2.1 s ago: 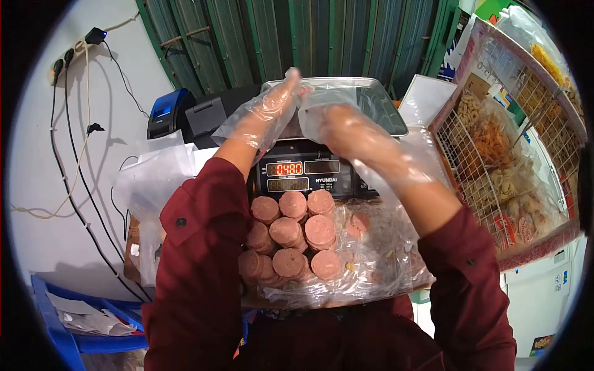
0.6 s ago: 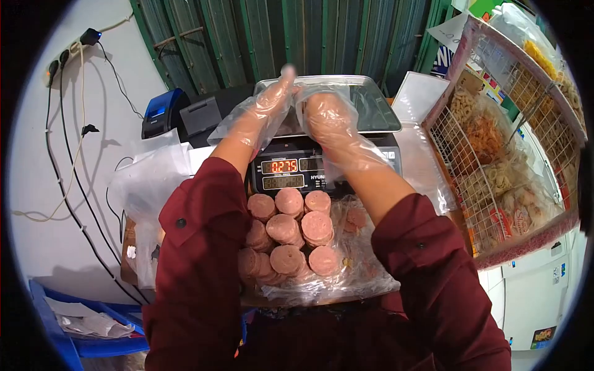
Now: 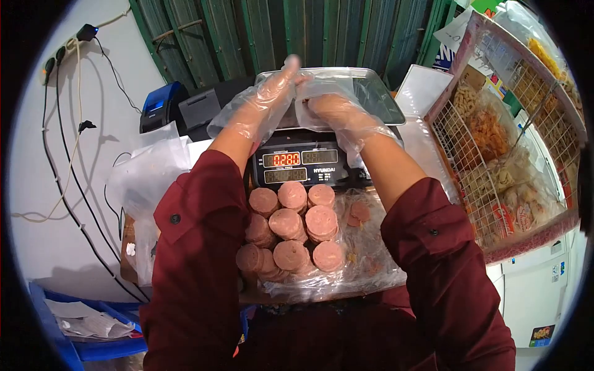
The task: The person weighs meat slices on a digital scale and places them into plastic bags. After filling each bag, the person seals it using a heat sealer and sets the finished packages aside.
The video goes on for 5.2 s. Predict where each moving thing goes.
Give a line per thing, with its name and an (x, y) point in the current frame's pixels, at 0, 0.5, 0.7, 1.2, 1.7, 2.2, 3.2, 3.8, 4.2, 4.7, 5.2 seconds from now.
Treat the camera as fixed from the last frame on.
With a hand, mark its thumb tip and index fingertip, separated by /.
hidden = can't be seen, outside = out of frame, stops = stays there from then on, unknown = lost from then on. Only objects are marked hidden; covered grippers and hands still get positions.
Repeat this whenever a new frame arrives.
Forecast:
left hand: (296, 54)/(312, 79) (297, 55)/(310, 82) (298, 62)/(306, 85) (292, 63)/(297, 87) (294, 62)/(306, 86) (295, 61)/(305, 86) (294, 58)/(305, 87) (300, 59)/(309, 84) (301, 56)/(306, 85) (300, 59)/(306, 85) (305, 57)/(313, 83)
right hand: (311, 93)/(299, 89) (306, 97)/(294, 85) (303, 95)/(294, 84) (312, 110)/(302, 95) (336, 207)/(310, 180) (334, 210)/(314, 193) (307, 97)/(308, 93) (308, 101)/(304, 91) (305, 97)/(295, 87) (305, 99)/(294, 85) (306, 94)/(298, 88)

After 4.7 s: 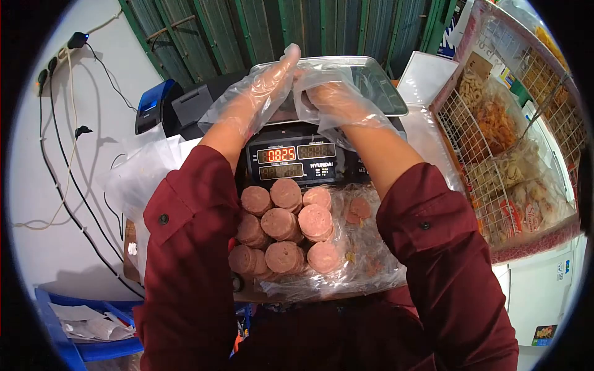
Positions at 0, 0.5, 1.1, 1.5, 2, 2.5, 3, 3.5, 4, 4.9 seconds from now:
round pink meat slice: (316, 197) (316, 197) (316, 197) (316, 197) (316, 197) (317, 198) (316, 197) (334, 104) hidden hidden
right hand: (300, 90)/(288, 76) (300, 85)/(293, 79) (304, 107)/(305, 104) (348, 184)/(340, 177) (332, 213)/(316, 186) (328, 214)/(316, 191) (329, 214)/(316, 196) (339, 98)/(332, 100) (305, 84)/(309, 79) (307, 91)/(307, 81)

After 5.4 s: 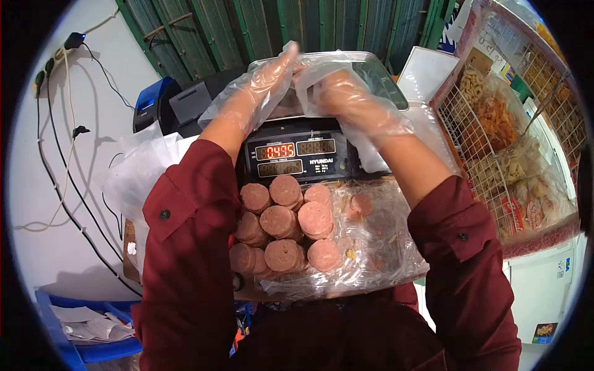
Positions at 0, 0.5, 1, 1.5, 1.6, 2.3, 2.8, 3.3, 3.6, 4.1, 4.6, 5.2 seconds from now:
round pink meat slice: (315, 217) (315, 217) (315, 217) (315, 217) (315, 217) (315, 217) (312, 218) (313, 218) (314, 216) (315, 218) (331, 149) hidden
left hand: (290, 47)/(300, 70) (299, 41)/(310, 67) (295, 44)/(311, 68) (303, 44)/(314, 67) (304, 43)/(315, 67) (306, 43)/(317, 70) (301, 44)/(314, 69) (283, 52)/(293, 51) (292, 242)/(297, 233) (299, 235)/(297, 225) (351, 179)/(342, 164) (314, 32)/(314, 43)
right hand: (311, 93)/(296, 76) (294, 93)/(286, 76) (305, 94)/(295, 75) (309, 97)/(301, 85) (310, 100)/(301, 88) (331, 241)/(309, 205) (328, 238)/(305, 205) (325, 240)/(306, 200) (325, 241)/(315, 198) (327, 223)/(318, 197) (345, 141)/(339, 123) (315, 107)/(306, 93)

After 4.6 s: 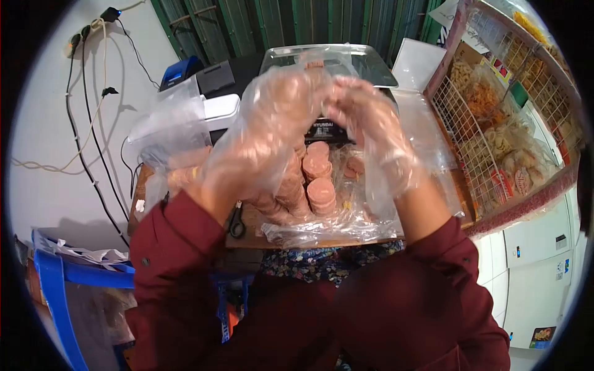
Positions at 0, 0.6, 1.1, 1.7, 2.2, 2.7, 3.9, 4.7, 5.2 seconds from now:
round pink meat slice: (321, 190) (321, 190) (321, 190) (321, 190) (321, 190) (321, 190) (321, 190) (321, 190) (332, 178)
left hand: (339, 101)/(334, 97) (320, 22)/(321, 33) (325, 28)/(330, 46) (327, 25)/(336, 45) (330, 33)/(333, 47) (325, 33)/(328, 47) (311, 18)/(313, 33) (322, 242)/(315, 214) (337, 239)/(324, 200)
right hand: (338, 90)/(335, 83) (319, 81)/(313, 71) (305, 67)/(306, 54) (317, 78)/(310, 66) (306, 68)/(303, 57) (311, 79)/(310, 59) (326, 91)/(318, 77) (337, 207)/(336, 185) (332, 195)/(334, 168)

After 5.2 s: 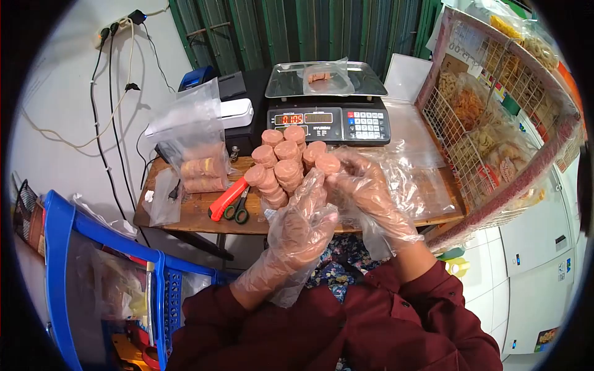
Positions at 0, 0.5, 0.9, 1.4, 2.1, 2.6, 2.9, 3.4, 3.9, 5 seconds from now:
round pink meat slice: (328, 165) (338, 90) (329, 78) hidden hidden hidden hidden hidden hidden hidden
left hand: (332, 215)/(321, 179) (301, 68)/(306, 65) (319, 56)/(322, 55) (328, 63)/(330, 65) (327, 68)/(332, 64) (317, 69)/(325, 60) (319, 71)/(327, 63) (320, 67)/(327, 59) (325, 51)/(333, 66) (311, 64)/(320, 48)
right hand: (328, 179)/(330, 159) (337, 90)/(336, 87) (331, 80)/(330, 72) (333, 83)/(327, 79) (324, 78)/(328, 77) (311, 82)/(311, 81) (312, 85)/(310, 80) (317, 87)/(315, 81) (311, 91)/(308, 86) (304, 89)/(303, 85)

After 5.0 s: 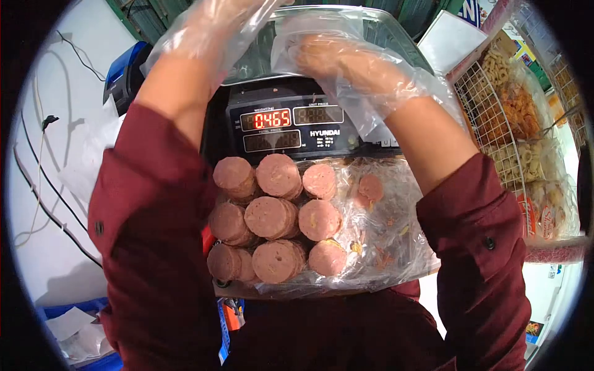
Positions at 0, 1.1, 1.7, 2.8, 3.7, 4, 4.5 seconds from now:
clear plastic bag: (314, 45) (320, 46) (317, 39) (331, 42) (320, 45) (321, 44) (324, 48)
left hand: (306, 16)/outside (291, 52)/(290, 55) outside/(311, 4) (304, 9)/(311, 19) outside/(320, 4) outside outside
right hand: (290, 58)/(287, 47) (321, 67)/(314, 59) (313, 47)/(319, 53) (301, 40)/(309, 39) (290, 35)/(291, 40) (291, 44)/(290, 45) (320, 104)/(327, 73)

